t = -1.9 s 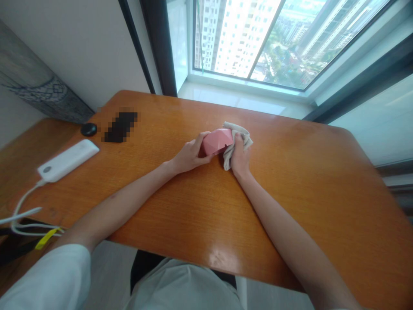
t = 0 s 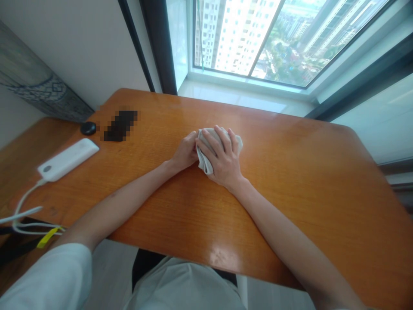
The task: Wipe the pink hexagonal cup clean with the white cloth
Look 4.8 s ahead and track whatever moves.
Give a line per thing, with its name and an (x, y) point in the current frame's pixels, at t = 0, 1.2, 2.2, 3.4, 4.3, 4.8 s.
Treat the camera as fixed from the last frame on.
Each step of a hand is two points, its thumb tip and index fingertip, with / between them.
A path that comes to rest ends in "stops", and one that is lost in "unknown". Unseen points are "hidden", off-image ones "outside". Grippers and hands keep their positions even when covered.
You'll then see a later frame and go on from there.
white cloth: (213, 148) (224, 143) (232, 141) (221, 142) (231, 143) (231, 143)
right hand: (202, 162)/(193, 141) (218, 145)/(215, 126) (233, 131)/(223, 130) (214, 145)/(211, 127) (232, 132)/(224, 138) (232, 133)/(225, 140)

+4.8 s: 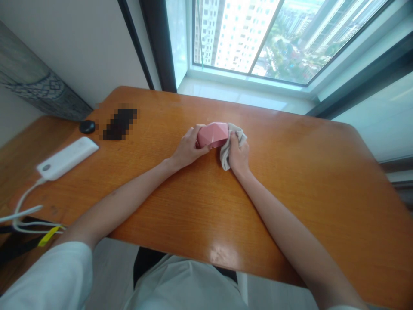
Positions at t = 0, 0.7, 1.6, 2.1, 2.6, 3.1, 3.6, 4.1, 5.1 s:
white cloth: (232, 141) (226, 143) (228, 140) (319, 127) (391, 114) (206, 135) (205, 140) (216, 137) (225, 134)
left hand: (211, 146)/(207, 131) (212, 151)/(210, 134) (212, 150)/(211, 133) (211, 152)/(212, 133) (211, 152)/(211, 133) (214, 149)/(205, 142) (214, 149)/(208, 142) (212, 146)/(203, 141) unknown
right hand: (232, 130)/(225, 137) (221, 144)/(216, 126) (227, 139)/(221, 120) (284, 115)/(275, 126) (283, 110)/(289, 78) (201, 152)/(201, 121) (201, 117)/(201, 120) (197, 117)/(199, 128) (187, 123)/(190, 125)

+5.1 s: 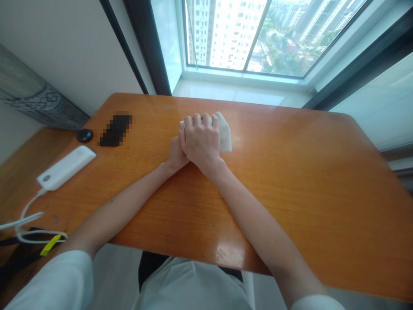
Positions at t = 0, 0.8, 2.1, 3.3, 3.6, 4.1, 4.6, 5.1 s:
pink hexagonal cup: hidden (203, 136) (199, 133) (193, 134) (197, 135) (205, 136) (202, 136) (200, 136)
white cloth: (218, 133) (214, 129) (211, 130) (202, 132) (220, 135) (216, 134) (213, 132) (209, 131)
right hand: (179, 125)/(183, 127) (214, 103)/(208, 124) (210, 106)/(208, 127) (199, 112)/(200, 128) (183, 124)/(187, 128) unknown

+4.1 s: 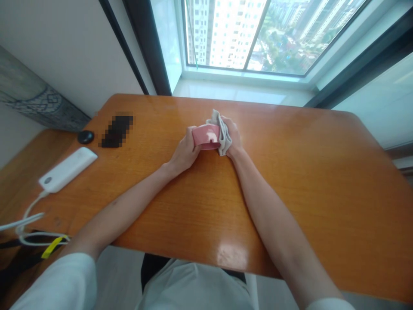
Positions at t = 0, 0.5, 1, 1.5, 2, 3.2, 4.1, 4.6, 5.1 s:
pink hexagonal cup: (206, 136) (204, 136) (201, 136) (198, 136) hidden hidden hidden hidden hidden
white cloth: (218, 134) (215, 132) (211, 131) (207, 134) (212, 136) (216, 135) (224, 136) (224, 138) (212, 137)
left hand: (200, 143)/(198, 132) (205, 144)/(204, 134) (203, 142)/(201, 134) (202, 140)/(199, 132) (204, 141)/(201, 134) (204, 141)/(202, 134) (206, 148)/(204, 129) (204, 143)/(205, 137) (203, 141)/(201, 140)

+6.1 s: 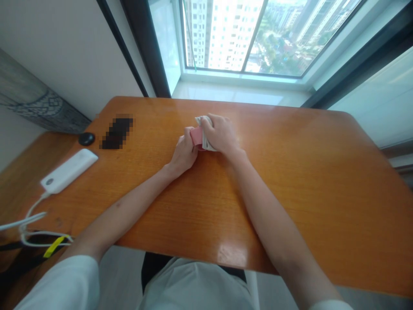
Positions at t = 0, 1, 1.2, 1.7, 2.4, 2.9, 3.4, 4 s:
white cloth: (207, 134) (214, 132) (218, 134) (217, 136) (205, 135) (207, 133) (218, 135) (220, 135)
right hand: (202, 117)/(202, 132) (213, 108)/(204, 122) (218, 108)/(206, 120) (185, 124)/(187, 130) (196, 116)/(197, 128) (206, 113)/(205, 128) (213, 113)/(206, 122) (217, 113)/(209, 126)

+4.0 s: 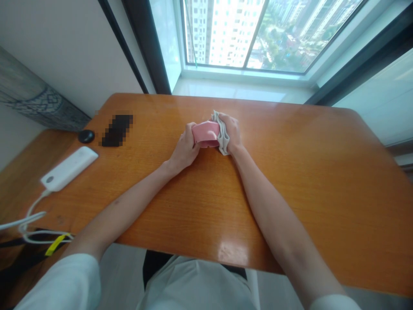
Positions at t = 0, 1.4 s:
white cloth: (222, 133) (214, 138)
right hand: (219, 109)/(211, 123) (198, 118)/(199, 128)

